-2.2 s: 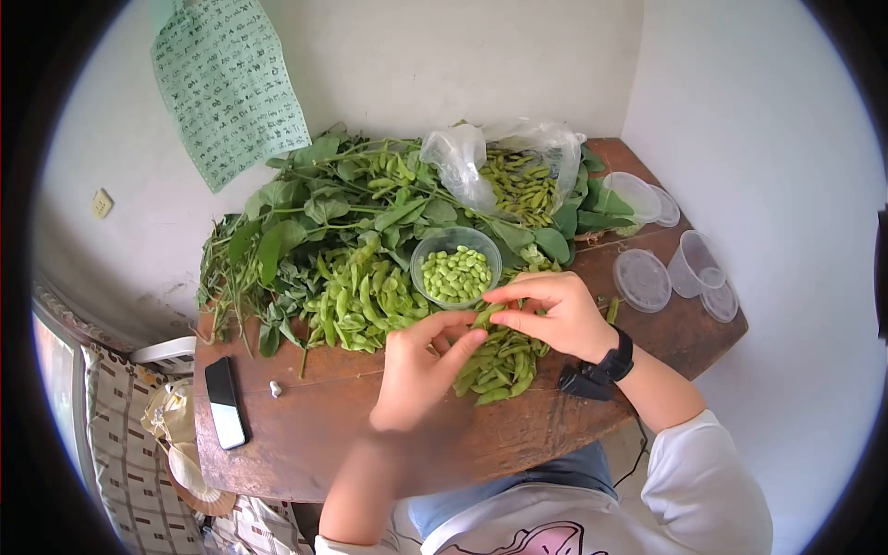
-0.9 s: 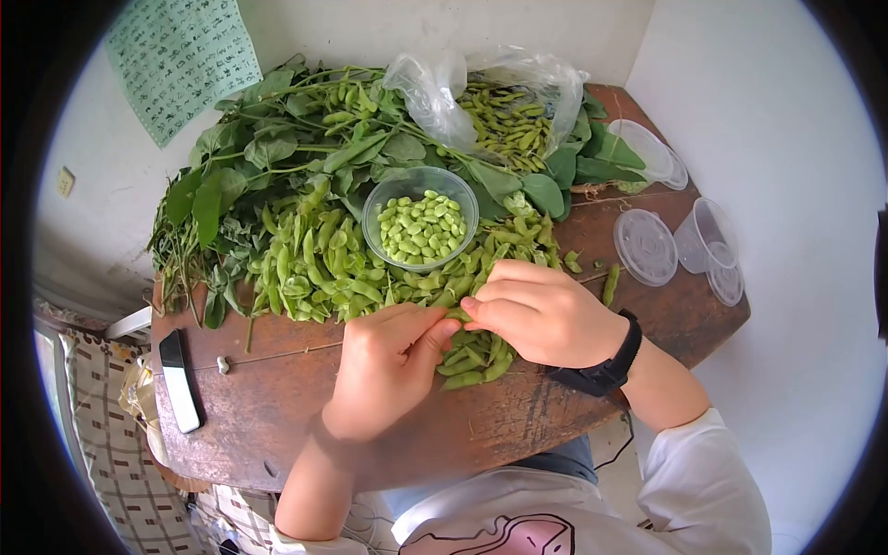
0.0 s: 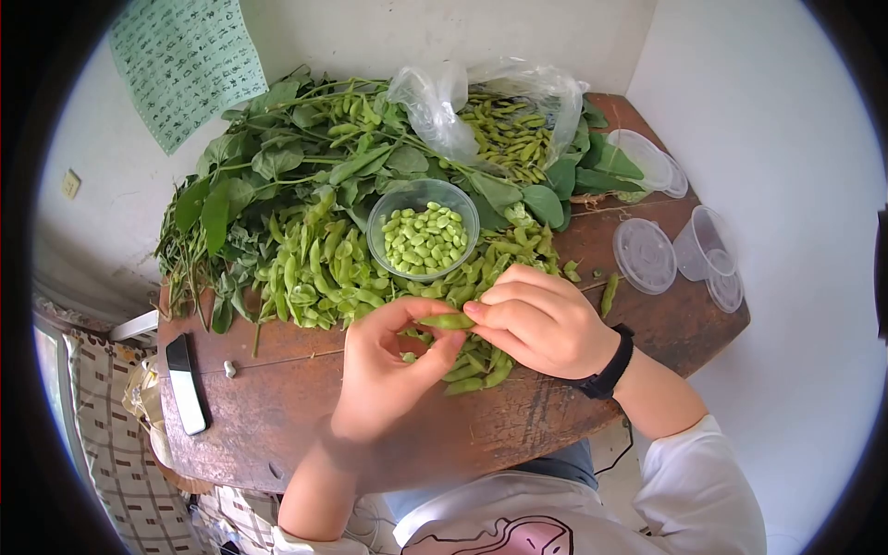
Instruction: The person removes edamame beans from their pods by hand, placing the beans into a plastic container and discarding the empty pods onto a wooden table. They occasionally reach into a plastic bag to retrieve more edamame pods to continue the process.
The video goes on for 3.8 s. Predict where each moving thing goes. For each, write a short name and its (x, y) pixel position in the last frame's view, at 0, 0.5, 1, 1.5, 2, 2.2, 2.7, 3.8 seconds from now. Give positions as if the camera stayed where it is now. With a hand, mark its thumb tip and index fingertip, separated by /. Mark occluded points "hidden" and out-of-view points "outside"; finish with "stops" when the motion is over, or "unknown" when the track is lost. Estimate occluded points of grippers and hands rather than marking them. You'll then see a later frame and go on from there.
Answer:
green edamame pod: (447, 321) (445, 323) (446, 329) (451, 331) (463, 326) (471, 331) (455, 322) (465, 331)
left hand: (460, 335)/(453, 311) (456, 337)/(447, 313) (453, 341)/(450, 330) (451, 341)/(449, 339) (461, 342)/(459, 341) (463, 340)/(463, 341) (455, 332)/(448, 310) (449, 342)/(458, 331)
right hand: (479, 322)/(489, 317) (481, 320)/(488, 320) (473, 335)/(490, 329) (475, 339)/(479, 329) (473, 352)/(491, 340) (484, 341)/(498, 333) (477, 325)/(476, 327) (470, 328)/(478, 322)

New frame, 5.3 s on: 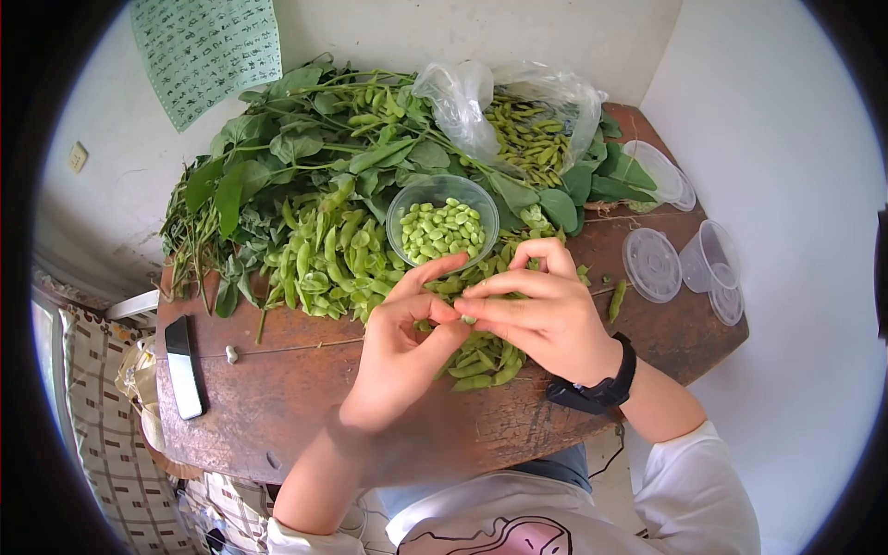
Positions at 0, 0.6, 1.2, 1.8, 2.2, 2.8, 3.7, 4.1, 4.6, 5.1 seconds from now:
green edamame pod: (466, 318) (447, 296) (454, 292) (471, 299) hidden hidden hidden hidden hidden hidden
small green edamame pod: hidden hidden hidden hidden hidden (487, 309) (484, 328) (487, 347) (485, 343) (482, 354)
left hand: (463, 329)/(462, 333) (430, 309)/(433, 314) (449, 309)/(447, 295) (452, 316)/(453, 300) (397, 280)/(398, 282) (452, 313)/(456, 294) (479, 339)/(486, 346) (486, 361)/(495, 354) (485, 355)/(482, 348) (487, 371)/(479, 347)
right hand: (484, 329)/(465, 299) (473, 294)/(468, 260) (464, 307)/(458, 282) (485, 280)/(469, 278) (498, 328)/(496, 312) (494, 316)/(479, 305) (495, 335)/(472, 308) (494, 359)/(468, 327) (490, 365)/(459, 301) (490, 367)/(465, 267)

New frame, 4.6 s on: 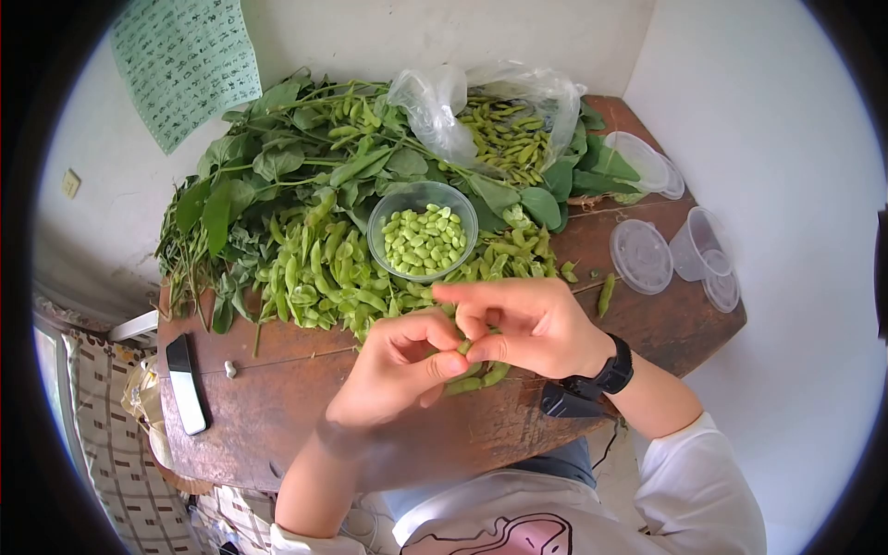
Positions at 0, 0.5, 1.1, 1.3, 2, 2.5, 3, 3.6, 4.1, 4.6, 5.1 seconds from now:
small green edamame pod: (465, 347) (462, 357) (453, 333) (458, 336) (460, 345) (459, 346) (468, 312) hidden hidden hidden hidden
left hand: (465, 359)/(463, 352) (468, 374)/(460, 350) (459, 348)/(441, 327) (458, 349)/(439, 332) (466, 360)/(448, 338) (463, 359)/(432, 314) (463, 331)/(443, 308) (449, 325)/(433, 305) (428, 299)/(421, 289) (427, 303)/(423, 290) (419, 297)/(415, 285)
right hand: (471, 368)/(435, 307) (471, 369)/(437, 274) (470, 345)/(440, 280) (471, 350)/(440, 300) (474, 363)/(458, 339) (470, 366)/(455, 349) (467, 333)/(463, 304) (413, 240)/(406, 208) (526, 147)/(522, 145) (529, 140)/(527, 142) (509, 126)/(518, 125)

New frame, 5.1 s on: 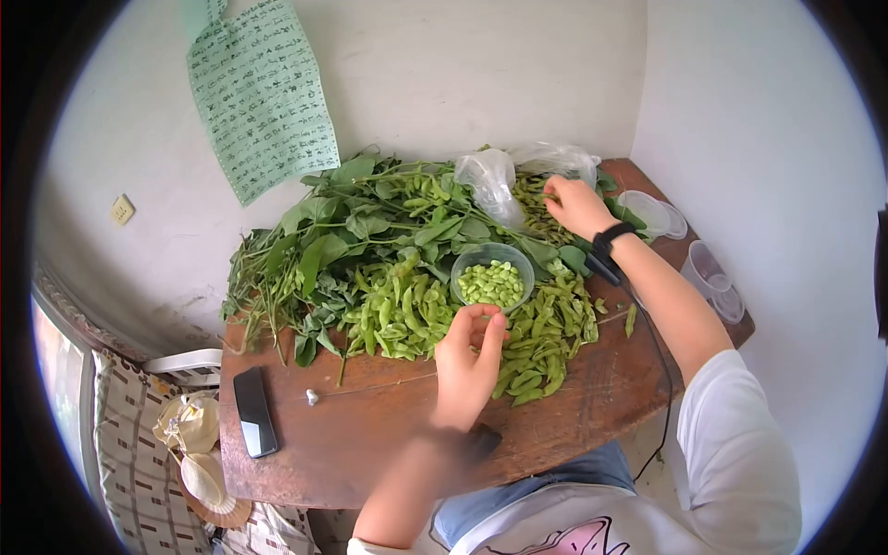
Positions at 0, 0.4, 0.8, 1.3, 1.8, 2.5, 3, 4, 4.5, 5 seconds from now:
green edamame pod: (551, 203) (524, 297) (522, 318) (524, 330) (522, 337) (520, 333) (519, 339) (512, 325) (512, 332) (506, 326)
left hand: (500, 320)/(496, 314) (510, 325)/(491, 300) (517, 328)/(510, 316) (518, 336)/(510, 339) (511, 343)/(511, 345) (522, 342)/(518, 323) (515, 344)/(516, 337) (514, 334)/(512, 332) (509, 336)/(500, 353) (509, 335)/(510, 344)
right hand: (546, 197)/(552, 196) (541, 294)/(526, 274) (536, 324)/(524, 305) (534, 333)/(542, 326) (534, 342)/(535, 331) (546, 338)/(538, 320) (531, 343)/(535, 333) (529, 331)/(523, 328) (529, 346)/(520, 330) (528, 342)/(523, 326)

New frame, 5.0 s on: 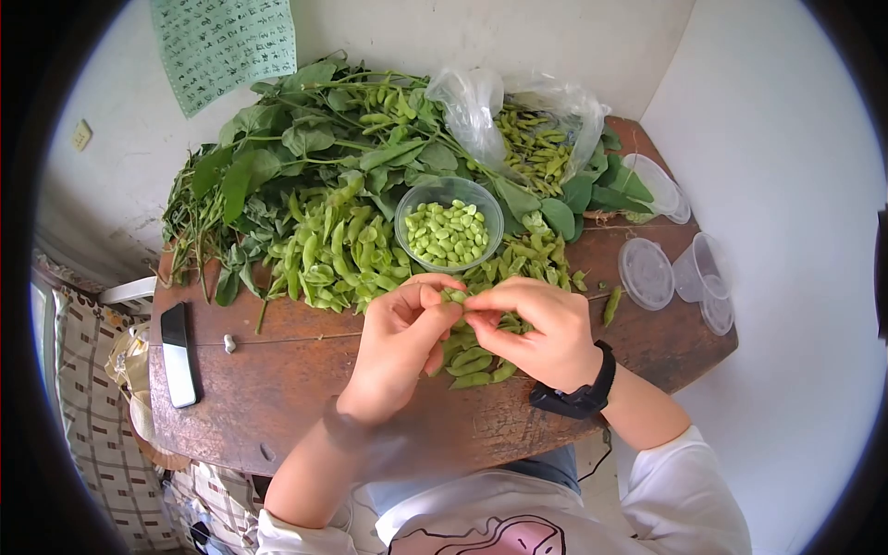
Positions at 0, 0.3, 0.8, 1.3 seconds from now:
green edamame pod: (454, 296) (449, 294) (426, 283) (429, 285)
left hand: (455, 307)/(455, 320) (447, 307)/(441, 315) (432, 296)/(426, 306) (435, 298)/(431, 306)
right hand: (479, 322)/(476, 300) (458, 317)/(467, 290) (452, 297)/(440, 280) (467, 307)/(449, 280)

